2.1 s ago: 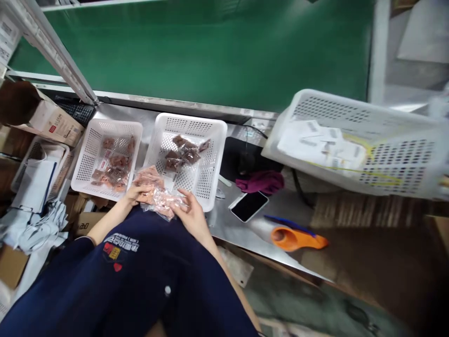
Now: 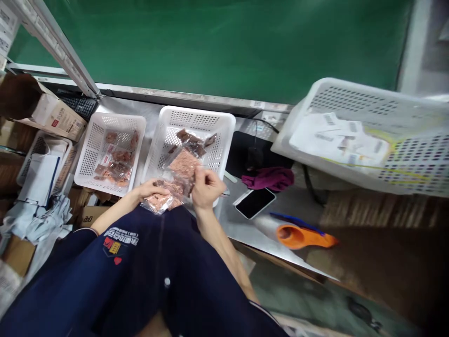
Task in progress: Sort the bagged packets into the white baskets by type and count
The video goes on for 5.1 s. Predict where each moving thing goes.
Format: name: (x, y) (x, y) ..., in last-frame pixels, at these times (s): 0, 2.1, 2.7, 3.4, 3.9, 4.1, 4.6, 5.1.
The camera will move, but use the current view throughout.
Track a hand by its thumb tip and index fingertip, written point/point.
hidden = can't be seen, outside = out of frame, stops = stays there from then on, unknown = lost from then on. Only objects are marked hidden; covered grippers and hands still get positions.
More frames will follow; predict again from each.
bunch of clear bags with orange pieces: (161, 195) (156, 194) (164, 181) (183, 178) (186, 173) hidden hidden hidden
clear packet with orange pieces: (184, 166) (183, 180) hidden hidden hidden hidden hidden hidden
bunch of clear bags with orange pieces: (118, 166) (118, 166) (118, 166) (118, 163) (110, 164) (147, 179) (152, 178) (162, 175)
left hand: (171, 194)/(173, 187) (164, 193)/(166, 189) (162, 172)/(162, 166) (126, 175)/(124, 163) (115, 164)/(115, 163) (145, 178)/(147, 173) (153, 172)/(157, 162) (157, 172)/(154, 161)
right hand: (198, 164)/(193, 178) (182, 168)/(190, 178) (163, 180)/(162, 178) (176, 186)/(185, 175) (157, 184)/(158, 172) (147, 182)/(155, 157) (166, 175)/(178, 154) (169, 181)/(174, 169)

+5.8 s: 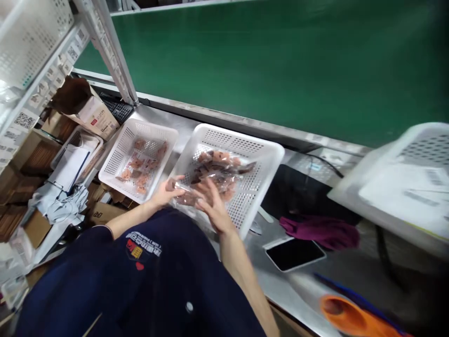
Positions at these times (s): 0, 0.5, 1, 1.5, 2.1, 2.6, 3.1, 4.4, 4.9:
small white perforated basket: (138, 159) (138, 159) (137, 161) (134, 151) (132, 147) stops
large white perforated basket: (226, 180) (226, 180) (226, 180) (217, 173) (210, 173) stops
bunch of clear bags with orange pieces: (189, 192) (200, 187) hidden hidden hidden hidden hidden hidden hidden
clear packet with brown pieces: hidden hidden hidden (150, 162) (150, 163) (188, 173) (189, 177) hidden hidden
clear packet with brown pieces: hidden hidden hidden (135, 174) (135, 174) (135, 174) (138, 172) (186, 152) hidden
clear packet with brown pieces: hidden hidden hidden hidden hidden hidden (133, 170) (137, 169) (182, 161)
left hand: (182, 188)/(178, 176) (158, 182)/(155, 168) (145, 181)/(151, 168) (136, 183)/(143, 168) (137, 167)/(143, 163) (138, 171)/(142, 161) (134, 159)/(138, 152) (138, 172)/(139, 171) (148, 150)/(148, 141)

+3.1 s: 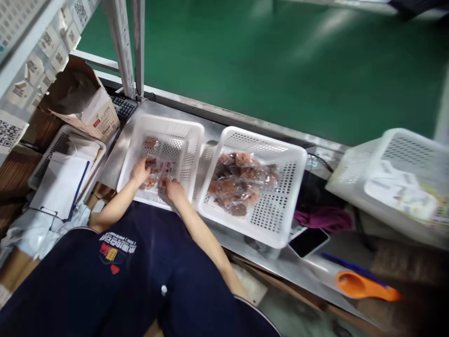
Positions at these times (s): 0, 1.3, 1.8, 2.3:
clear packet with brown pieces: (164, 187) (256, 171) hidden hidden
clear packet with brown pieces: (149, 182) (153, 180) (257, 183) hidden
small packet with orange pieces: (151, 142) (151, 142) (151, 142) (152, 152)
left hand: (148, 168)/(151, 159) (155, 184)/(155, 182) (170, 158)/(167, 146) (157, 168)/(158, 158)
right hand: (168, 188)/(164, 181) (219, 173)/(248, 168) (229, 184)/(274, 171) (257, 222)/(302, 233)

